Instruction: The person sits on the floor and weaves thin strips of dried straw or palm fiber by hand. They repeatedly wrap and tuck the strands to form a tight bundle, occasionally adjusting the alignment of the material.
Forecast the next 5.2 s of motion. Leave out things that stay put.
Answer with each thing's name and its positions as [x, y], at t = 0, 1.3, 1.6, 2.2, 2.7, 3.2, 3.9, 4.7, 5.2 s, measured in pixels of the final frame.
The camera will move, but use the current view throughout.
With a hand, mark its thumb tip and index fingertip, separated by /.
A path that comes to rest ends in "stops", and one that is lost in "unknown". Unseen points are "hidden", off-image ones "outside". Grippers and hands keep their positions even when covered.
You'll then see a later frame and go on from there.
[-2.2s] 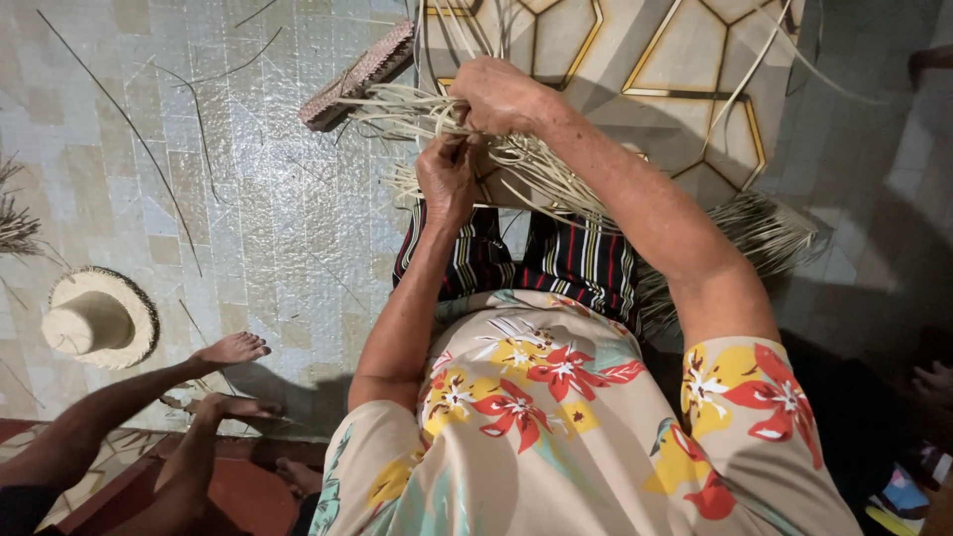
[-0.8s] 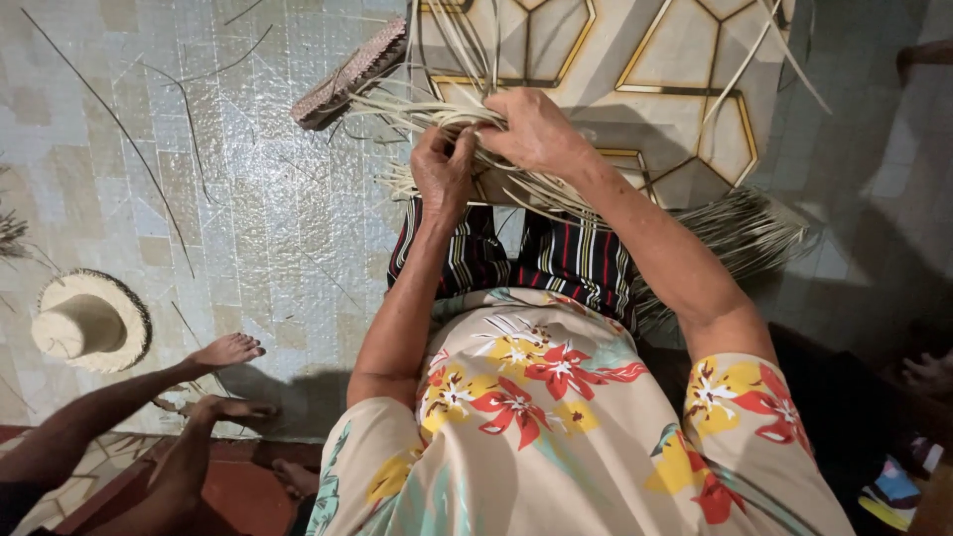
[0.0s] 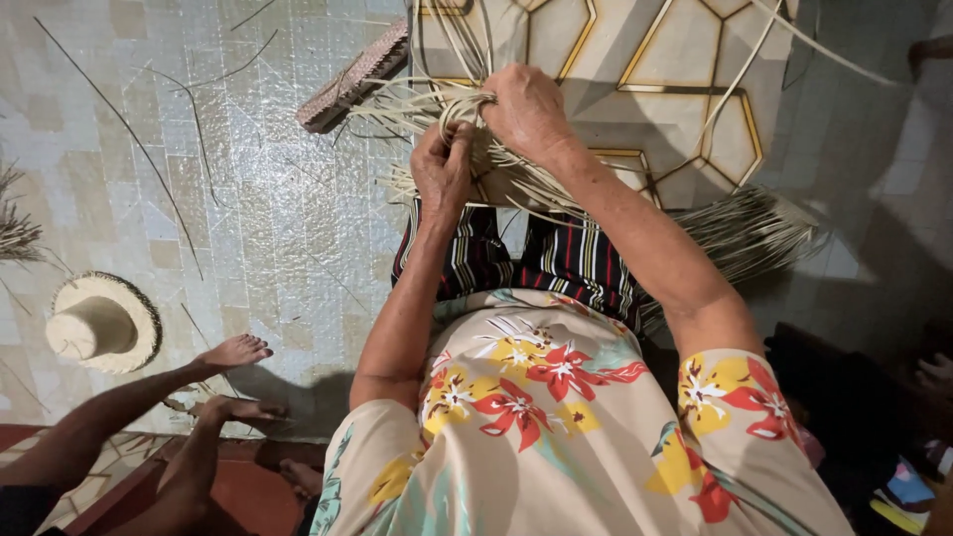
partly woven bundle of pale straw strips: [476, 128] [477, 143] [480, 148] [484, 149] [492, 162] [490, 162] [495, 166] [496, 172] [486, 171]
left hand: [463, 126]/[470, 137] [454, 140]/[451, 154] [468, 145]/[466, 144] [460, 152]/[458, 144] [468, 144]/[471, 138] [320, 72]/[322, 75] [471, 153]/[471, 137] [473, 159]/[466, 154] [460, 157]/[456, 155]
right hand: [492, 109]/[484, 99] [478, 166]/[488, 158] [493, 176]/[497, 153] [472, 192]/[461, 177] [513, 188]/[518, 157] [534, 187]/[521, 157] [531, 187]/[520, 156] [620, 224]/[652, 192] [497, 204]/[503, 170]

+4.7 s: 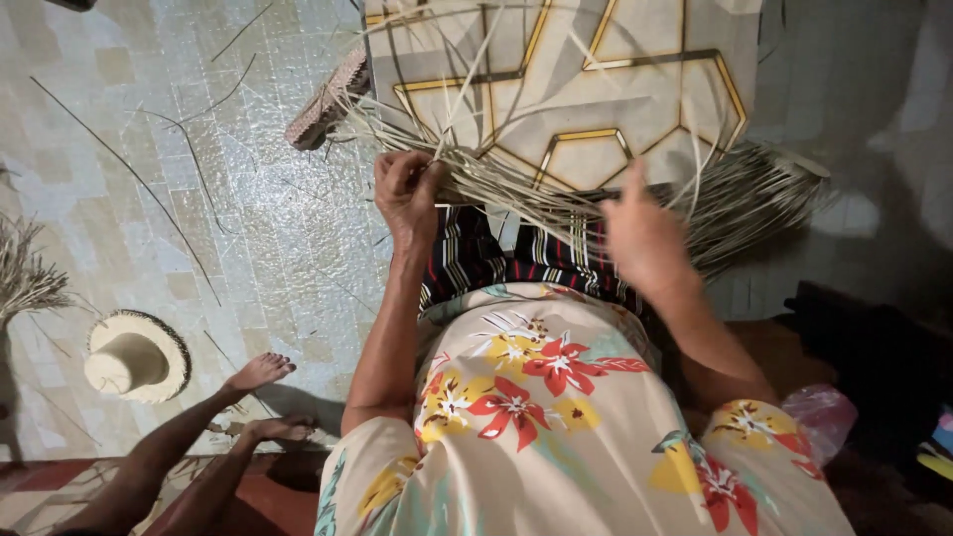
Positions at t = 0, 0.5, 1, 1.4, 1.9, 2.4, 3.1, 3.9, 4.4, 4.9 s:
partly woven bundle of pale straw strips: [465, 173] [456, 173] [448, 173] [454, 151] [452, 150] [457, 145] [457, 171] [507, 143] [499, 133] [508, 137]
left hand: [442, 162]/[433, 159] [428, 162]/[424, 161] [418, 164]/[418, 151] [400, 179]/[396, 175] [428, 179]/[433, 173] [430, 173]/[433, 163] [466, 151]/[457, 112] outside [474, 133]/[461, 121] [487, 127]/[471, 132]
right hand: [596, 210]/[627, 172] [473, 204]/[472, 170] [466, 208]/[460, 170] [481, 173]/[472, 145] [482, 168]/[476, 146] [484, 163]/[477, 155] [471, 197]/[464, 172] [539, 169]/[539, 152] [532, 171]/[538, 126] [522, 147]/[523, 134]

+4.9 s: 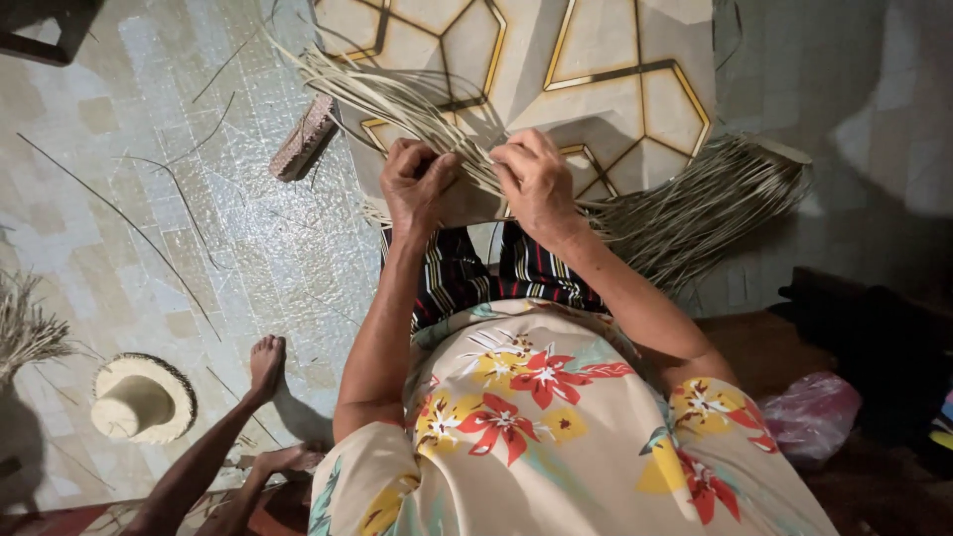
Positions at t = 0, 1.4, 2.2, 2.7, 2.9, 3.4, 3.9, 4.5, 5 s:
right hand: [492, 169]/[491, 157] [477, 183]/[474, 177] [475, 182]/[473, 177] [477, 183]/[473, 176] [477, 183]/[473, 176] [477, 158]/[479, 166] [455, 145]/[462, 147] [475, 162]/[464, 158] [494, 157]/[481, 180]

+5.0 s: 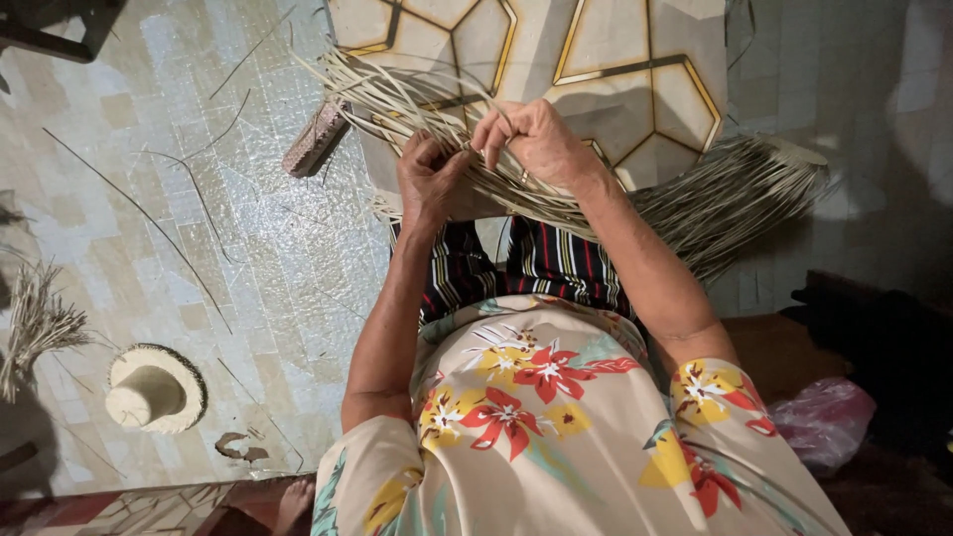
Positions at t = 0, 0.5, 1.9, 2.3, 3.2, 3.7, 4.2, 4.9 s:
partly woven bundle of pale straw strips: [479, 167] [477, 162] [474, 153] [472, 152] [479, 146] [470, 158] stops
single long straw strip: hidden hidden hidden hidden hidden hidden [510, 202] [447, 200]
left hand: [471, 154]/[446, 169] [472, 154]/[450, 165] [460, 147]/[445, 170] [460, 145]/[445, 169] [472, 145]/[449, 164] [429, 150]/[420, 164] [474, 233]/[484, 197] [345, 134]/[359, 142]
right hand: [502, 150]/[488, 171] [483, 155]/[481, 140] [481, 179]/[470, 174] [481, 178]/[478, 175] [485, 155]/[487, 156] [602, 0]/[597, 4] [594, 104]/[579, 103] [559, 269]/[556, 264]

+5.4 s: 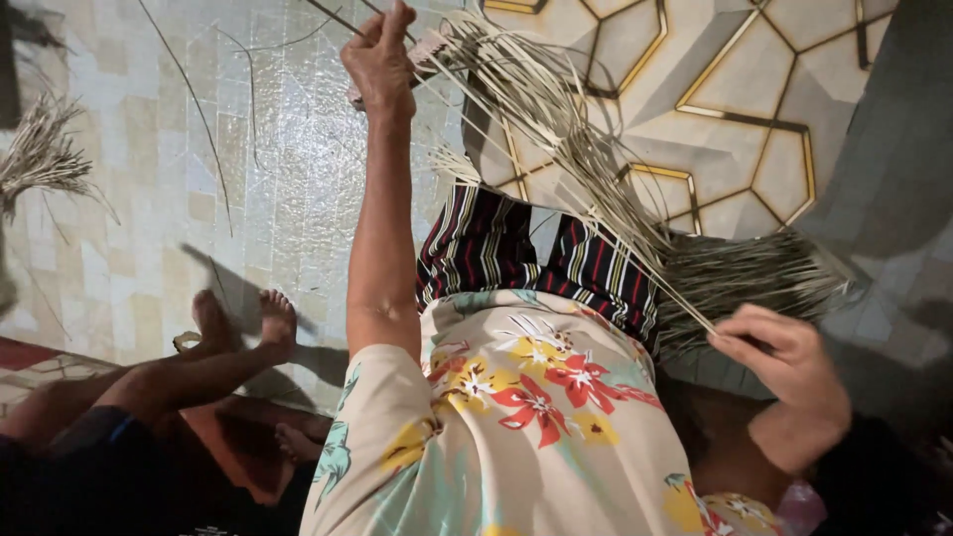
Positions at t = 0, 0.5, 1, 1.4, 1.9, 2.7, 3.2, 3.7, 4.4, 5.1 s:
single long straw strip: [554, 182] [610, 283] [599, 202] [597, 207] [588, 203] [672, 120] [658, 84] [624, 130] [567, 144] [608, 133]
left hand: [402, 7]/[410, 13] [421, 39]/[354, 13] [588, 210]/[593, 202] [589, 202]/[594, 207] [570, 192]/[571, 191] [413, 104]/[417, 86] [587, 162]/[585, 164] [454, 130]/[456, 140] [513, 138]/[520, 142] [533, 151]/[534, 147]
right hand: [714, 348]/[717, 344] [710, 258]/[729, 251] [602, 203]/[619, 203] [600, 210]/[603, 197] [599, 219]/[606, 217] [671, 212]/[678, 213] [602, 160]/[596, 160] [817, 130]/[810, 139] [585, 183]/[588, 177] [558, 180]/[566, 178]

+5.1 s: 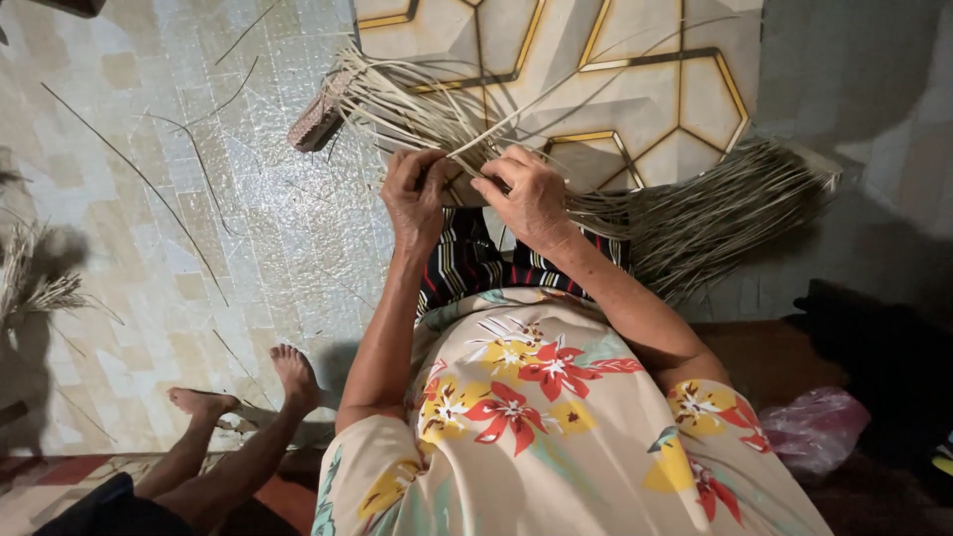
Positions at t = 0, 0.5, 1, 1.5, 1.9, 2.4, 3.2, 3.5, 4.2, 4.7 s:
partly woven bundle of pale straw strips: [474, 149] [483, 140] [479, 121] [476, 123] [485, 128] [475, 137] [457, 143] [456, 142] [447, 135] [447, 137]
single long straw strip: [509, 118] [492, 111] [507, 70] [528, 116] [500, 92] [511, 108] [510, 111] [510, 98] [512, 87] [499, 90]
left hand: [443, 158]/[442, 153] [433, 155]/[434, 152] [445, 110]/[448, 110] [447, 106]/[448, 105] [433, 121]/[429, 124] [445, 147]/[444, 138] [450, 150]/[449, 143] [448, 152]/[450, 145] [443, 147]/[444, 145] [439, 145]/[440, 151]
right hand: [477, 177]/[485, 173] [497, 180]/[505, 112] [498, 170]/[499, 124] [503, 167]/[484, 150] [487, 163]/[491, 158] [488, 168]/[488, 161] [467, 167]/[469, 161] [460, 142]/[450, 138] [445, 133]/[469, 145] [445, 176]/[449, 164]

